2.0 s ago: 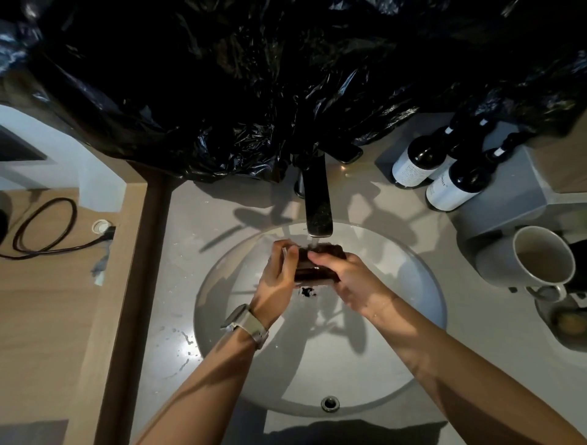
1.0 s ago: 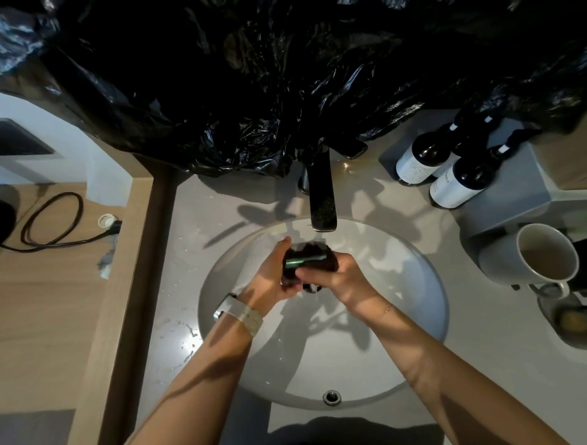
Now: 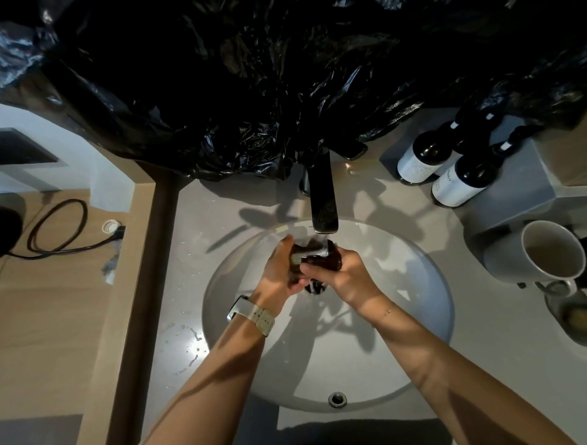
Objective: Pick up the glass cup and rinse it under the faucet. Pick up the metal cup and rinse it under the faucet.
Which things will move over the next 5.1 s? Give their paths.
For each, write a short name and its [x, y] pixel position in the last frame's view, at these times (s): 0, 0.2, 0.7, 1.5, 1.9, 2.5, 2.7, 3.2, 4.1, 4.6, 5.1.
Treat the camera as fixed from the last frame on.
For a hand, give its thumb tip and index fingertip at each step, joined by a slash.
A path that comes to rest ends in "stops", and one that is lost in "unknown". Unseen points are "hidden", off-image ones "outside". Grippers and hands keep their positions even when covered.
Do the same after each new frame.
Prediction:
clear glass cup: [308, 258] [316, 262] [312, 255] [327, 281] [355, 281] [336, 262] [344, 278] [365, 248] [356, 173] stops
smoky gray metallic-looking cup: [571, 317] [571, 317] [571, 317] [571, 317] [571, 317] [571, 317] [571, 317] [571, 317] [571, 317] [571, 317] outside
dark brown cloth: [326, 260] [338, 264] [397, 281] [363, 309] [385, 285] [402, 298] [404, 301] [401, 282] [437, 243] outside outside
left hand: [289, 234]/[309, 251] [297, 240]/[307, 252] [332, 260]/[309, 239] [311, 259]/[333, 283] [303, 276]/[311, 282] [361, 277]/[332, 239] [360, 270]/[347, 257] [333, 272]/[329, 283] [327, 286]/[341, 281] [518, 306]/[529, 299] outside
right hand: [303, 268]/[303, 251] [316, 271]/[315, 258] [390, 276]/[403, 267] [338, 280]/[360, 289] [382, 266]/[398, 284] [390, 287]/[401, 286] [385, 298]/[402, 289] [385, 240]/[406, 257] [437, 225]/[443, 224] outside outside

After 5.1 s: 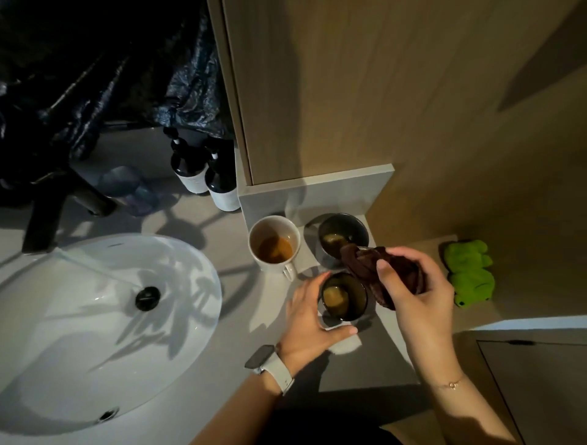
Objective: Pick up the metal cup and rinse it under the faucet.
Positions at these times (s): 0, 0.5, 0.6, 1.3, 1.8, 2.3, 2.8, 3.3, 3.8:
smoky gray metallic-looking cup: [341, 299] [266, 307] [224, 311] [42, 285] [63, 272] [75, 281] [86, 291] [69, 282] [66, 288]
dark brown cloth: [383, 273] [337, 282] [297, 285] [107, 271] [126, 273] [132, 276] [154, 289] [141, 279] [101, 268]
left hand: [359, 325]/[333, 271] [288, 333]/[263, 281] [250, 338]/[227, 287] [72, 302]/[49, 270] [92, 289]/[66, 257] [95, 289]/[85, 269] [94, 310]/[89, 290] [72, 276]/[98, 274] [70, 283]/[84, 278]
right hand: [380, 264]/[386, 251] [334, 273]/[339, 260] [294, 278]/[299, 264] [108, 261]/[110, 256] [128, 265]/[127, 259] [133, 267]/[135, 263] [159, 279]/[159, 274] [129, 262]/[144, 264] [103, 256]/[95, 249]

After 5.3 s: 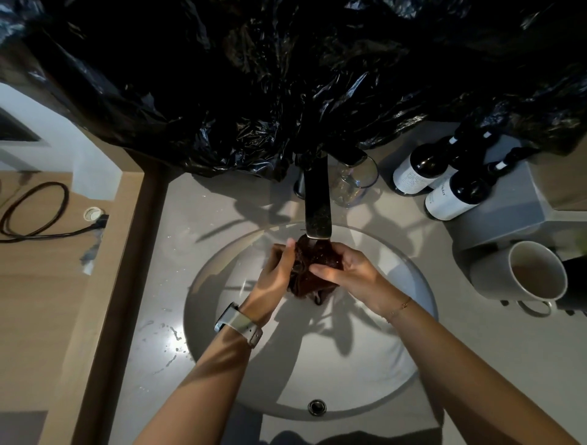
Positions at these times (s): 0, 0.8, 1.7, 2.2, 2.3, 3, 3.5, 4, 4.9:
left hand: [295, 234]/[302, 250] [289, 228]/[301, 245] [292, 243]/[301, 251] [281, 231]/[303, 256] [283, 234]/[311, 262] [283, 248]/[292, 260] [278, 239]/[295, 262] [278, 233]/[302, 260] [289, 232]/[306, 251]
right hand: [309, 270]/[310, 250] [307, 252]/[294, 250] [304, 256]/[295, 261] [298, 265]/[294, 264] [293, 273]/[289, 264] [295, 254]/[290, 258] [294, 264]/[293, 265] [291, 270]/[287, 261] [304, 255]/[300, 254]

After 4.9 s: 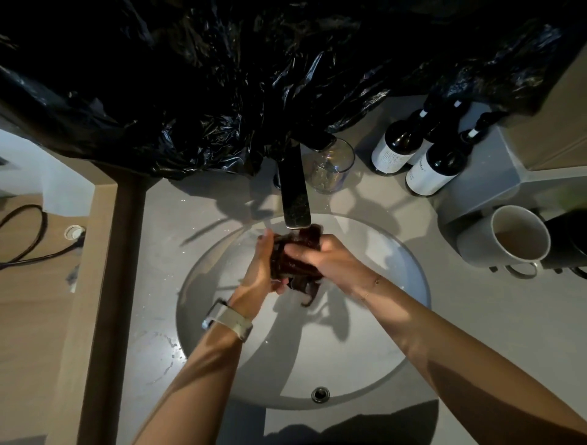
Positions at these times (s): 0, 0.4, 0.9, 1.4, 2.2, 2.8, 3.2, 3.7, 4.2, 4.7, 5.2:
dark brown cloth: [305, 261] [317, 255] [331, 240] [319, 255] [318, 269] [312, 270] [309, 275] [311, 277] [304, 268] stops
left hand: [270, 225]/[292, 242] [269, 241]/[290, 253] [265, 253]/[292, 265] [272, 255]/[293, 269] [275, 245]/[299, 255] [267, 241]/[287, 257] [308, 277]/[287, 236] [302, 271]/[285, 234] [280, 237]/[295, 261] [279, 231]/[293, 255] [275, 231]/[294, 253]
right hand: [288, 247]/[284, 246] [302, 249]/[304, 261] [322, 244]/[320, 229] [325, 231]/[306, 244] [302, 254]/[322, 237] [292, 244]/[295, 243] [297, 249]/[293, 241] [290, 251]/[294, 253] [291, 251]/[295, 247] [295, 249]/[294, 240] [294, 253]/[295, 247]

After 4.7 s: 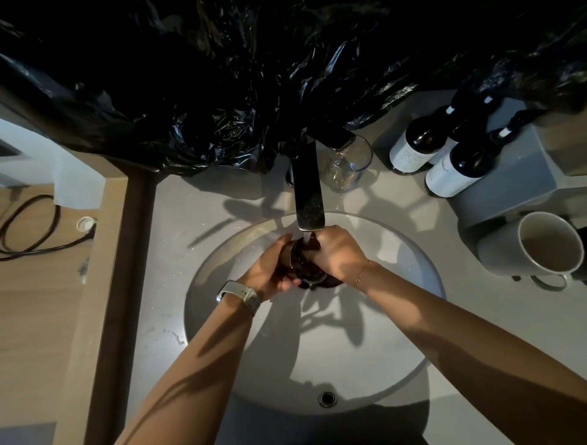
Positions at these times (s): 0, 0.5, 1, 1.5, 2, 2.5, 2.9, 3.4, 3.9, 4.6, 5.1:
smoky gray metallic-looking cup: [299, 261] [300, 263] [300, 260] [297, 260] [299, 253] [301, 259] [293, 270] [312, 269] [308, 266] [300, 266] [300, 269]
dark brown cloth: [316, 271] [317, 271] [314, 279] [311, 277] [314, 278] [320, 269] [321, 273] [340, 255] [322, 256] [312, 263] [320, 264]
left hand: [290, 230]/[303, 255] [286, 230]/[305, 253] [287, 229]/[302, 245] [287, 231]/[306, 243] [283, 237]/[298, 246] [295, 242]/[306, 251] [285, 243]/[294, 243] [312, 237]/[328, 247] [302, 232]/[318, 240] [286, 232]/[309, 242] [282, 240]/[317, 243]
right hand: [306, 250]/[305, 240] [305, 253]/[306, 247] [302, 252]/[305, 244] [309, 246]/[310, 239] [295, 254]/[299, 252] [315, 258]/[314, 254] [309, 257]/[315, 266] [333, 251]/[332, 246] [308, 255]/[315, 226] [306, 261]/[302, 255] [316, 255]/[320, 246]

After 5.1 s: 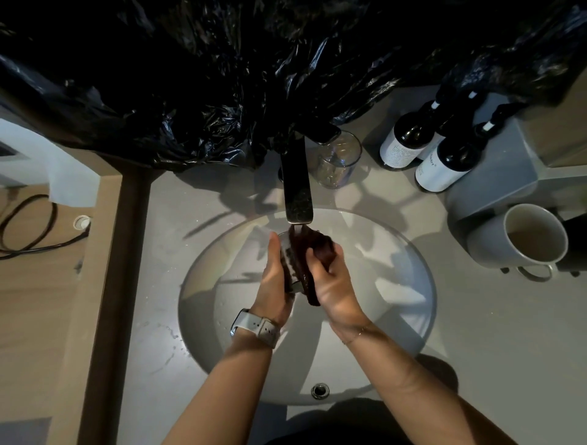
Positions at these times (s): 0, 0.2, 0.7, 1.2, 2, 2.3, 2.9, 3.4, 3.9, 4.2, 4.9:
smoky gray metallic-looking cup: [292, 263] [295, 256] [291, 261] [298, 256] [287, 261] [297, 256] [292, 260] [289, 249] [294, 266] [290, 264] [291, 255]
dark brown cloth: [311, 258] [332, 253] [314, 258] [312, 258] [305, 259] [317, 249] [307, 255] [305, 247] [313, 254] [308, 259] [310, 266]
left hand: [274, 235]/[309, 239] [270, 231]/[308, 235] [273, 238]/[304, 242] [292, 227]/[314, 238] [278, 231]/[305, 237] [285, 226]/[313, 230] [292, 226]/[315, 239] [282, 212]/[305, 230] [286, 231]/[319, 242] [279, 230]/[307, 243] [273, 229]/[306, 236]
right hand: [307, 250]/[311, 241] [320, 250]/[332, 241] [301, 247]/[304, 246] [305, 258]/[311, 254] [295, 253]/[302, 246] [311, 229]/[302, 232] [300, 254]/[303, 243] [292, 238]/[300, 229] [306, 235]/[300, 241] [300, 241]/[297, 245] [301, 245]/[293, 246]

